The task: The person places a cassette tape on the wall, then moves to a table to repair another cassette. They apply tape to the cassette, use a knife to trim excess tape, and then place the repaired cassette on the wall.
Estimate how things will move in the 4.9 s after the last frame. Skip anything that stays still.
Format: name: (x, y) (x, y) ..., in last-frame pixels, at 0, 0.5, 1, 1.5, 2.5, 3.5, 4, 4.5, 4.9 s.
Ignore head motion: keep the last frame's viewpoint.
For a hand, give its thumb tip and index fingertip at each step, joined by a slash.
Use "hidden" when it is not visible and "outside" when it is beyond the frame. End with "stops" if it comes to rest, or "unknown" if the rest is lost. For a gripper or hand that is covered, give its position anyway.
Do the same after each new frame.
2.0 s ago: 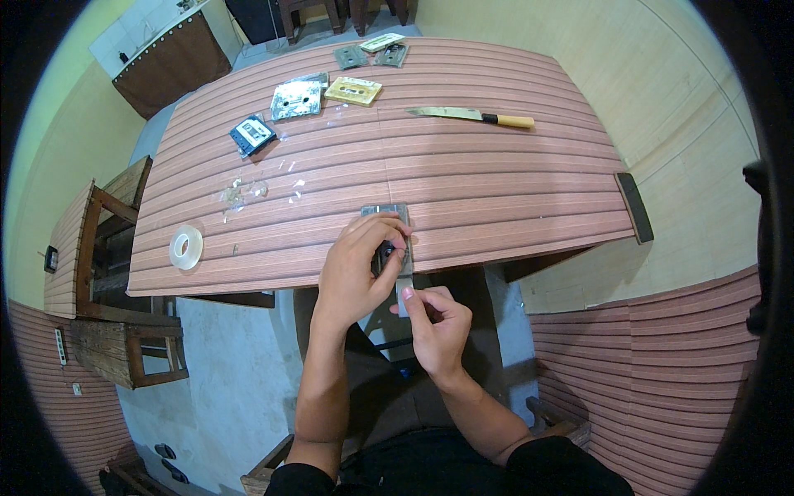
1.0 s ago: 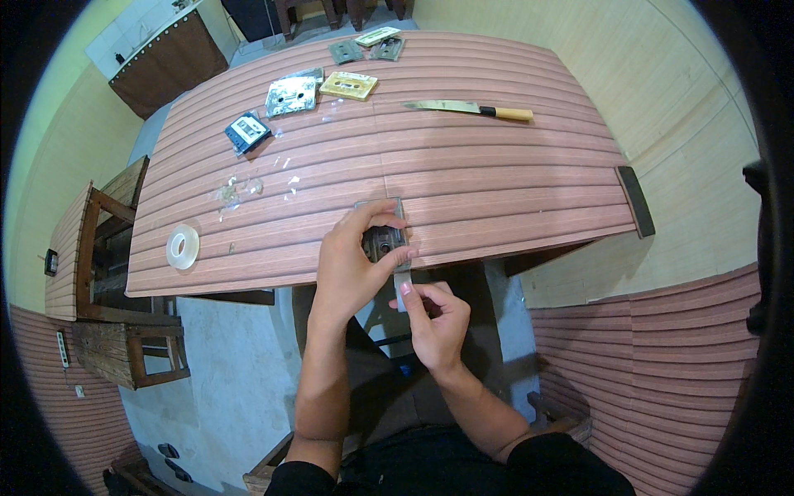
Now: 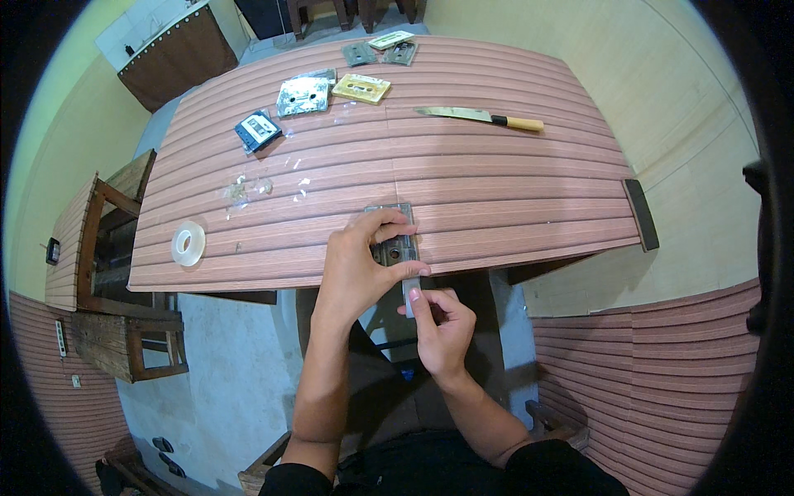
wooden-handled kitchen knife: (483, 117) (483, 117) (483, 117) (483, 117) (483, 117) (506, 162) (487, 264) (449, 273) (459, 270)
left hand: (425, 271)/(399, 218) (424, 259)/(400, 224) (418, 246)/(396, 221) (421, 252)/(399, 222) (421, 301)/(396, 260) (428, 298)/(416, 254) (432, 302)/(417, 254) (426, 307)/(416, 255) (424, 311)/(417, 255)
right hand: (411, 292)/(407, 296) (410, 294)/(406, 298) (410, 294)/(405, 299) (409, 293)/(404, 299) (424, 298)/(420, 292) (542, 179)/(540, 170) (533, 258)/(525, 238) (495, 280)/(447, 271) (513, 285)/(461, 271)

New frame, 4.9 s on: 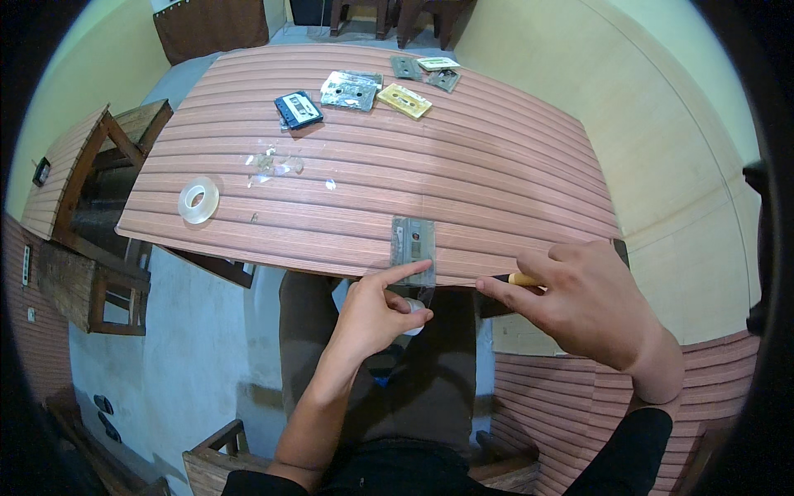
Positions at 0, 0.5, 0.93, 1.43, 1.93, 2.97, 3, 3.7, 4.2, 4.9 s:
small white tape roll: (413, 317) (421, 318) (414, 315) (416, 315) (415, 314) (372, 297) (371, 298) (414, 330) (408, 334) (411, 304)
wooden-handled kitchen knife: (486, 280) (444, 286) (439, 276) (469, 282) (453, 284) (480, 202) stops
left hand: (423, 319)/(426, 266) (432, 317)/(440, 266) (427, 316)/(434, 260) (427, 318)/(434, 260) (424, 316)/(433, 256) (383, 324)/(367, 263) (382, 325)/(368, 266) (393, 329)/(395, 323) (397, 322)/(389, 318) (405, 259)/(402, 252)
right hand: (521, 303)/(481, 283) (469, 300)/(441, 288) (470, 293)/(440, 276) (489, 305)/(462, 289) (473, 301)/(452, 286) (433, 273)/(430, 244) (428, 278)/(426, 249) (412, 346)/(421, 321) (398, 346)/(413, 311) (406, 293)/(414, 279)

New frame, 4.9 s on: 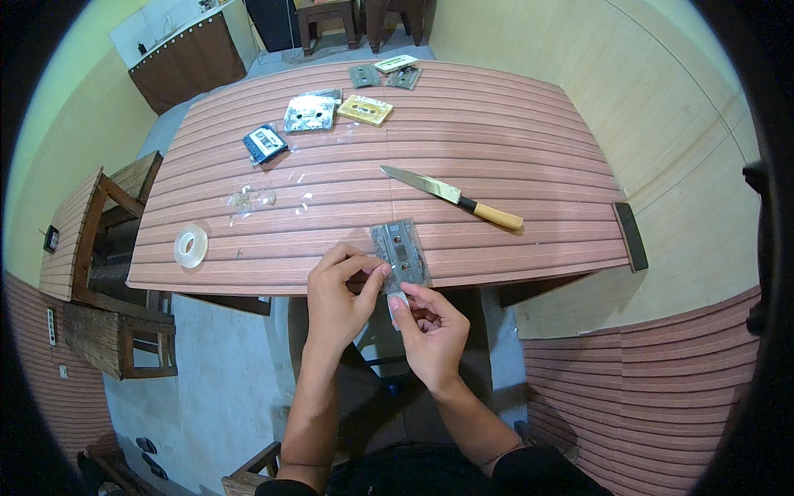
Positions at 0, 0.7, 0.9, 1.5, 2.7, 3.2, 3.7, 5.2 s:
wooden-handled kitchen knife: (454, 196) (454, 196) (454, 196) (454, 196) (454, 196) (454, 196) (454, 196) (419, 280)
left hand: (384, 269)/(380, 262) (385, 262)/(375, 248) (388, 253)/(373, 228) (396, 275)/(395, 254) (396, 269)/(394, 252) (367, 304)/(350, 268) (394, 314)/(388, 273) (405, 310)/(401, 273)
right hand: (392, 302)/(400, 286) (390, 301)/(397, 285) (390, 301)/(397, 283) (387, 316)/(408, 315) (388, 315)/(412, 288) (403, 321)/(421, 295) (396, 319)/(407, 304) (490, 272)/(450, 269)

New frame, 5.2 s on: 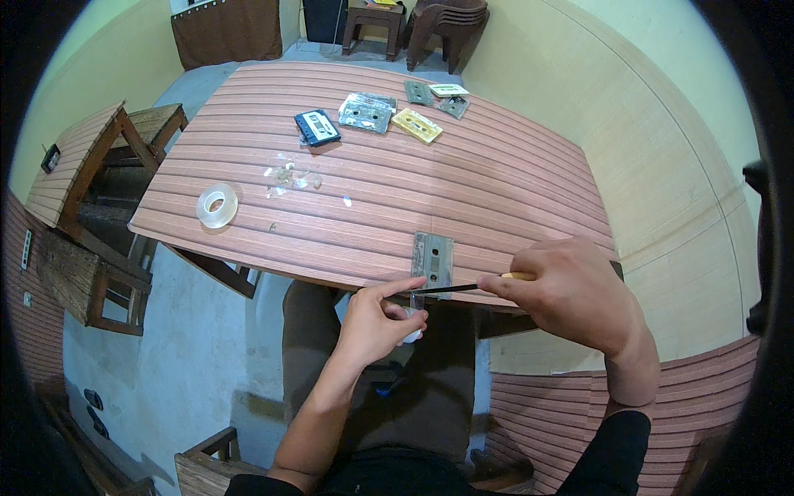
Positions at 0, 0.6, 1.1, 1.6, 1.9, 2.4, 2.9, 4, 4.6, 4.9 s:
clear grey cassette: (432, 264) (432, 265) (429, 262) (429, 262) (420, 258) (440, 257) (451, 257) stops
small white tape roll: (413, 327) (408, 329) (396, 321) (371, 196) (362, 201) (366, 203) (415, 329) (432, 320) stops
wooden-handled kitchen knife: (464, 288) (472, 289) (543, 269) (490, 219) stops
left hand: (423, 317)/(423, 283) (421, 318)/(422, 280) (403, 318)/(398, 252) (380, 213)/(373, 175) (372, 215)/(364, 183) (376, 218)/(368, 186) (416, 347)/(409, 296) (418, 330)/(415, 313) (403, 324)/(408, 319) (398, 322)/(404, 310)
right hand: (519, 292)/(490, 284) (496, 301)/(463, 284) (582, 283)/(566, 266) (471, 248)/(481, 237) (421, 278)/(426, 246) (434, 286)/(426, 242) (406, 361)/(417, 324) (431, 340)/(429, 325) (431, 344)/(430, 327) (426, 339)/(431, 323)

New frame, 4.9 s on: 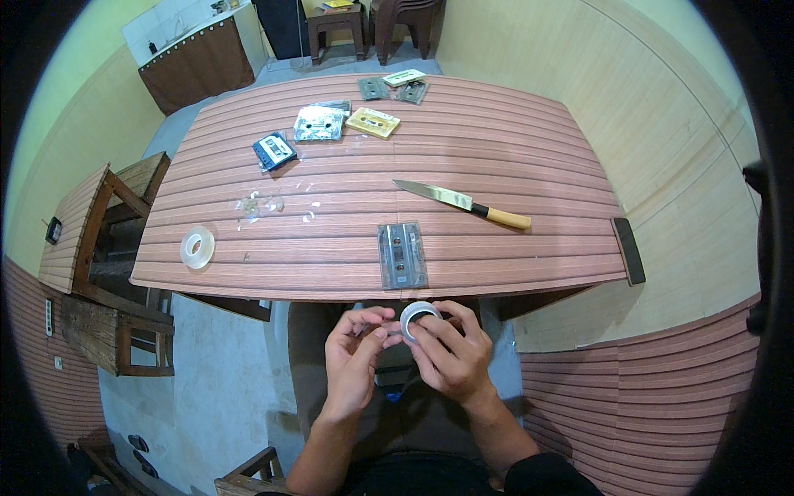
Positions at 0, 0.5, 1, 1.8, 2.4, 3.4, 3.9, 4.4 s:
small white tape roll: (421, 322) (416, 322) (396, 331) (400, 321) stops
left hand: (379, 328)/(382, 315) (393, 335)/(394, 309) (373, 311)/(374, 299) (383, 289)/(391, 279) (382, 286)/(389, 277) (386, 286)/(389, 276) (393, 292)/(388, 277) (394, 282)/(392, 243)
right hand: (412, 341)/(411, 325) (412, 341)/(408, 325) (392, 340)/(398, 334) (398, 323)/(392, 328) (396, 323)/(391, 329) stops

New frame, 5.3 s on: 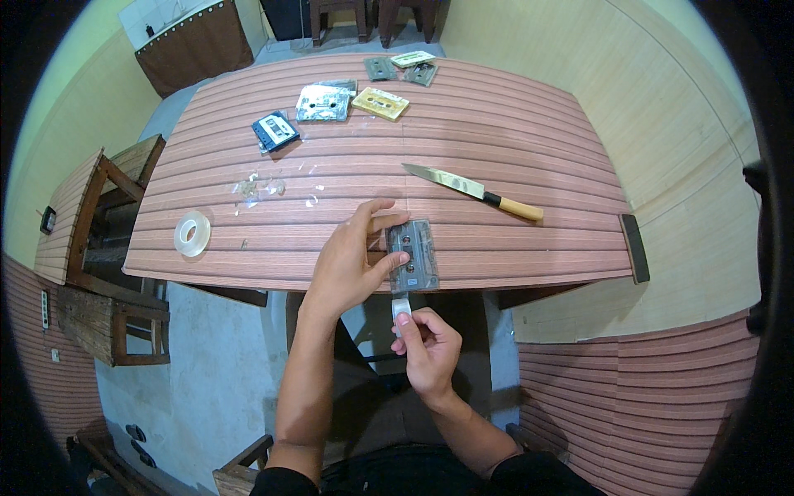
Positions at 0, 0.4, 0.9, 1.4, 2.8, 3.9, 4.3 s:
small white tape roll: (402, 315) (402, 313) (402, 313) (402, 314) (397, 311) (400, 327) (396, 332)
wooden-handled kitchen knife: (476, 191) (476, 191) (476, 191) (476, 191) (476, 191) (500, 281) (454, 283)
left hand: (406, 262)/(389, 203) (412, 283)/(395, 211) (414, 281)/(398, 220) (412, 282)/(394, 220) (401, 316)/(395, 276) (406, 321)/(400, 273) (410, 326)/(402, 272)
right hand: (399, 315)/(395, 323) (399, 314)/(395, 323) (401, 313)/(396, 321) (399, 314)/(395, 322) (428, 318)/(430, 298) (569, 283)/(539, 261) (535, 285)/(493, 275)

